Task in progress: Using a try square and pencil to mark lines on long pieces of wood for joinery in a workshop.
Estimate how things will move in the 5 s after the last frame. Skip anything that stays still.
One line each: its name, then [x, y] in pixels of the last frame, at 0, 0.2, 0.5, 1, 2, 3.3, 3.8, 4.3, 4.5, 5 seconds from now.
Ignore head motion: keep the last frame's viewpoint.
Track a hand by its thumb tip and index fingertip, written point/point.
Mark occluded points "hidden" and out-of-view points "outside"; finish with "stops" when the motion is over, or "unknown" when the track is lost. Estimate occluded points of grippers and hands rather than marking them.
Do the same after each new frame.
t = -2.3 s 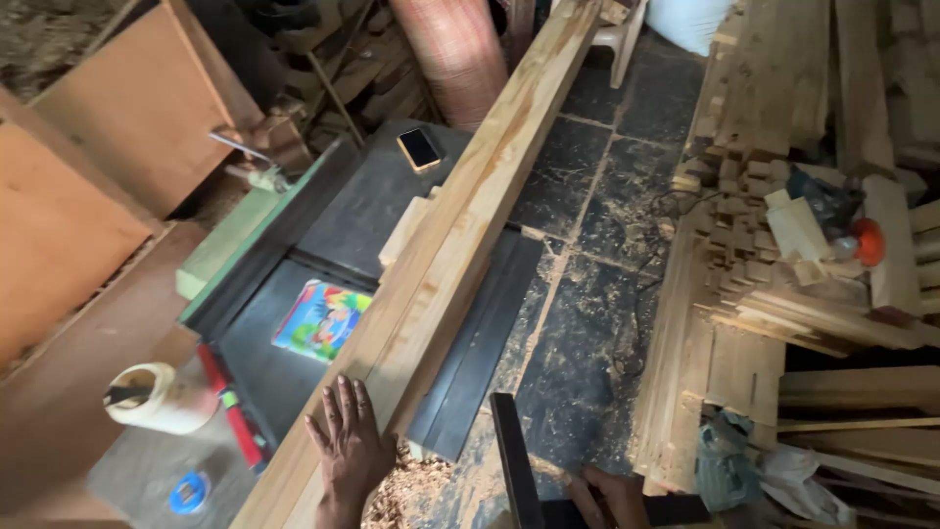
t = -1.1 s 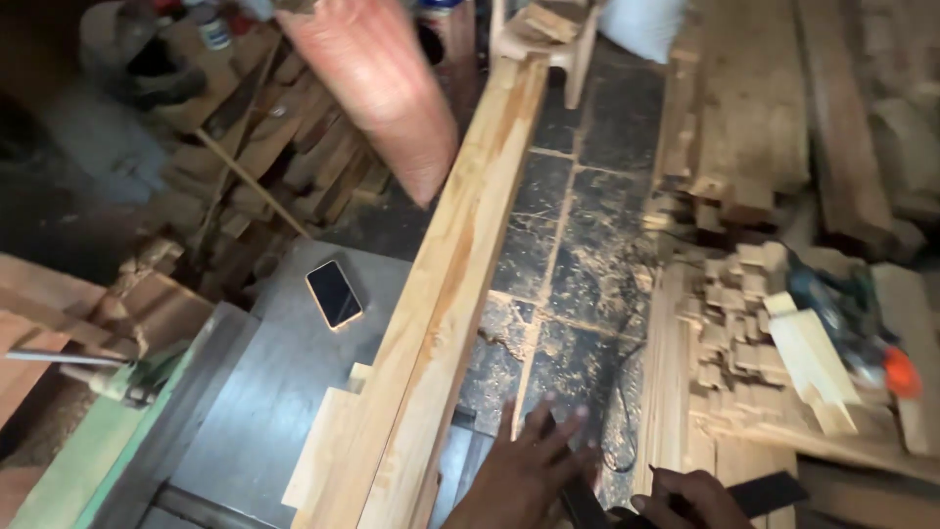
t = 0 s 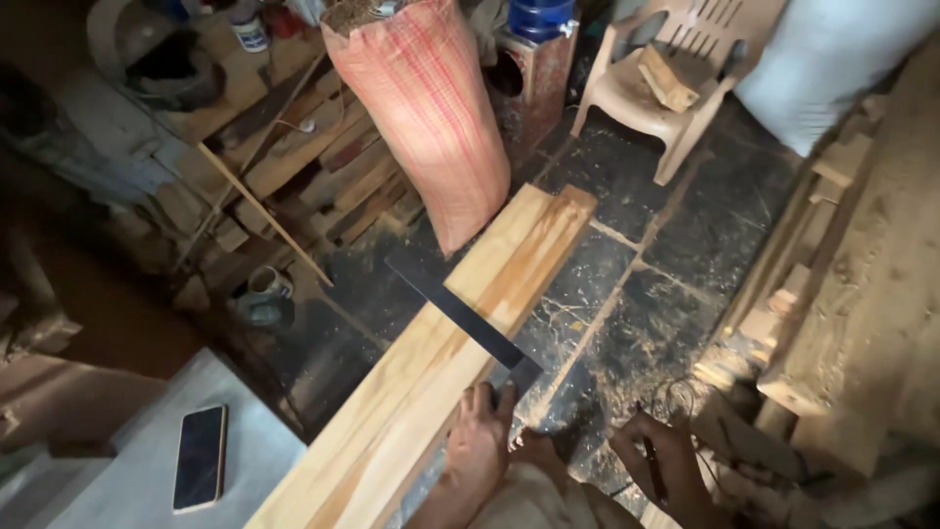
dark metal try square: [473, 325] [479, 325] [480, 316] [490, 304] [500, 287] [516, 285] stops
pencil: [651, 456] [641, 452] [625, 448] [625, 371] [618, 377] [615, 359] [617, 359] [582, 325] [565, 316] [575, 339]
left hand: [499, 432]/[507, 382] [516, 430]/[522, 380] [517, 409]/[532, 371] [522, 412]/[530, 372] [521, 401]/[528, 363] [528, 393]/[543, 363] [524, 393]/[542, 363] [533, 398]/[545, 362] [537, 399]/[545, 363] [527, 393]/[543, 364]
right hand: [615, 433]/[625, 437] [603, 442]/[610, 443] [581, 429]/[594, 438] [583, 348]/[580, 339] [604, 368]/[593, 360] [579, 335]/[575, 325] [588, 339]/[582, 324] [558, 317]/[554, 301] [545, 309]/[543, 297] [555, 335]/[553, 325]

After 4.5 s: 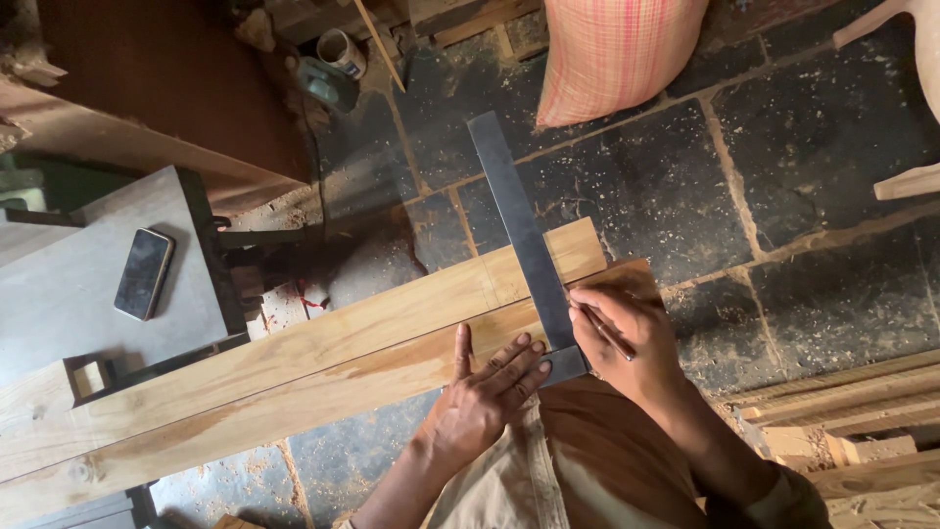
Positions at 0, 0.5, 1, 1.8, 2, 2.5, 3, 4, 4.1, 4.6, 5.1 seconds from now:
dark metal try square: [530, 250] [525, 247] [530, 241] [498, 237] [515, 231] [523, 230] [516, 234] [508, 226] [507, 226] stops
pencil: [602, 328] [615, 370] [630, 384] [663, 367] [658, 361] [651, 359] [642, 358] [560, 238] [556, 236] [543, 233] [545, 230]
left hand: [524, 404]/[546, 365] [511, 392]/[541, 363] [518, 394]/[547, 358] [471, 367]/[505, 346] [493, 363]/[518, 337] [501, 366]/[529, 339] [496, 368]/[523, 341] [491, 360]/[518, 331] stops
right hand: [575, 308]/[576, 291] [588, 355]/[586, 338] [598, 371]/[598, 357] [634, 355]/[636, 339] [630, 346]/[630, 333] [627, 348]/[630, 335] [616, 347]/[617, 330] [538, 237]/[536, 218] [535, 234]/[534, 213] [520, 231]/[518, 209] [525, 227]/[522, 209]

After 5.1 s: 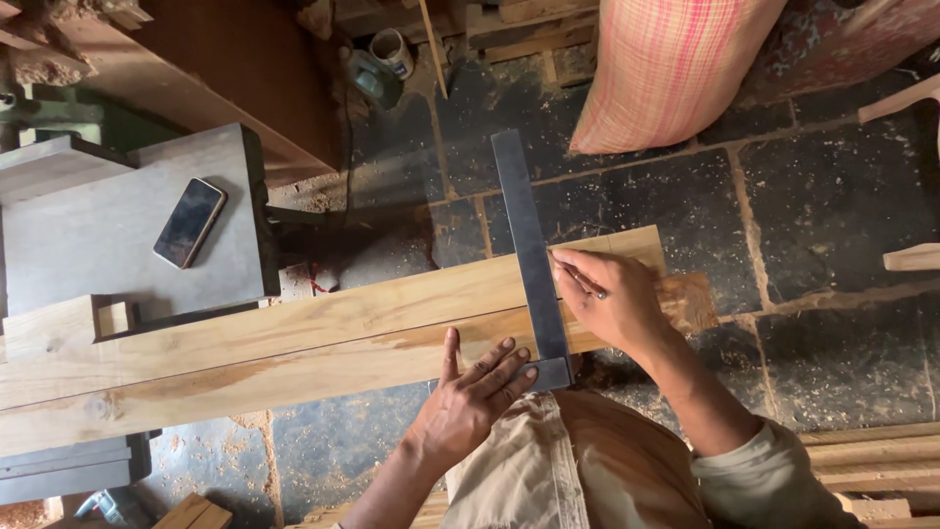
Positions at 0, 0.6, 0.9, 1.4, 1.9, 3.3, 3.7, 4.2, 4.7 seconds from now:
pencil: [580, 278] [601, 349] [612, 387] [639, 410] [635, 389] [609, 352] [605, 349] [598, 341] [595, 309]
right hand: [560, 272]/[559, 252] [559, 251]/[571, 284] [587, 373]/[579, 350] [616, 397]/[614, 379] [610, 376]/[608, 349] [589, 343]/[588, 320] [583, 341]/[583, 314] [579, 342]/[574, 315] [571, 301]/[576, 302]

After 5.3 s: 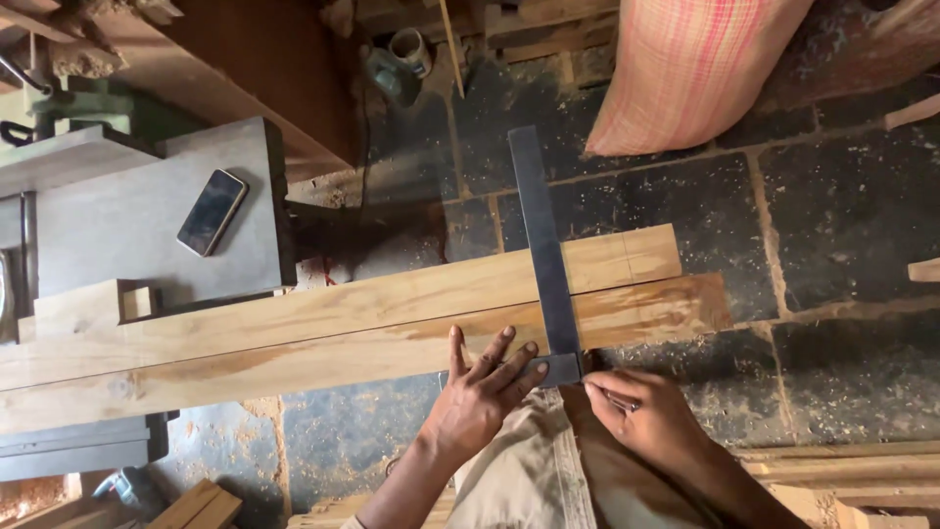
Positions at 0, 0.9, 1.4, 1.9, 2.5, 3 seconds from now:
pencil: [615, 397] [639, 399] [640, 398] [645, 370] [590, 351] hidden
left hand: [519, 398]/[544, 365] [509, 393]/[538, 371] [514, 391]/[542, 370] [516, 390]/[545, 368] [499, 388]/[527, 362] [507, 391]/[536, 366]
right hand: [595, 396]/[590, 385] [614, 390]/[615, 376] [616, 391]/[617, 375] [617, 356]/[616, 333] [570, 330]/[565, 309] [570, 325]/[572, 319]

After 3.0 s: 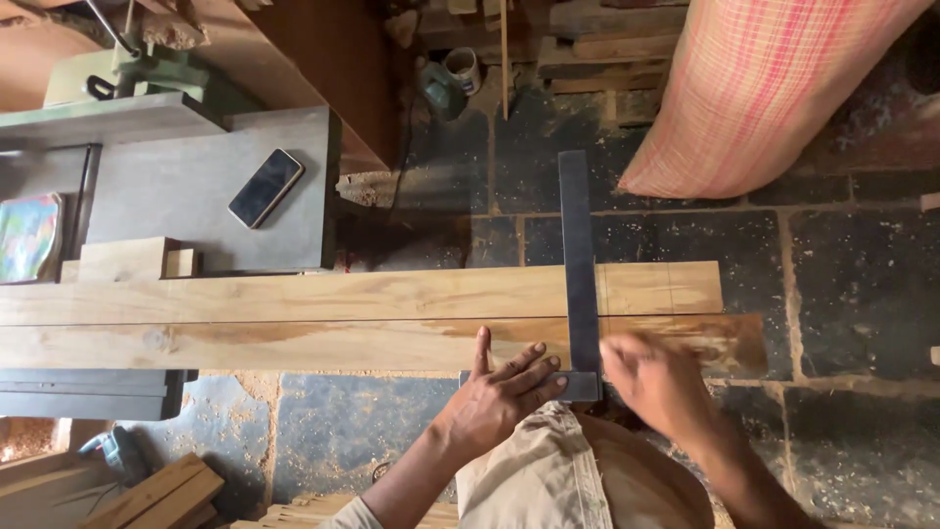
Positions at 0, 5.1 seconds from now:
dark metal try square: [580, 279] [133, 244]
long wooden plank with brown streaks: [338, 347] [81, 353]
left hand: [531, 403]/[562, 383] outside/[9, 346]

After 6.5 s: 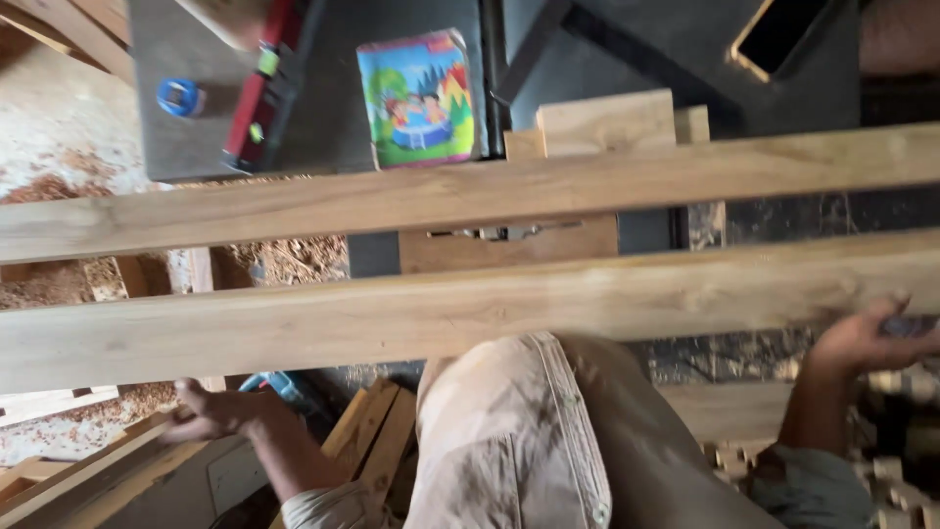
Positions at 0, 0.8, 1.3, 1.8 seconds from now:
pencil: [911, 325] [775, 256] [677, 206] [532, 135]
long wooden plank with brown streaks: [485, 312] [394, 404] stops
long pale wooden plank: [477, 191] [405, 234] [451, 239] [399, 256]
left hand: [171, 389]/[178, 386] [418, 297]/[406, 216] [366, 310]/[360, 236] [363, 316]/[366, 228]

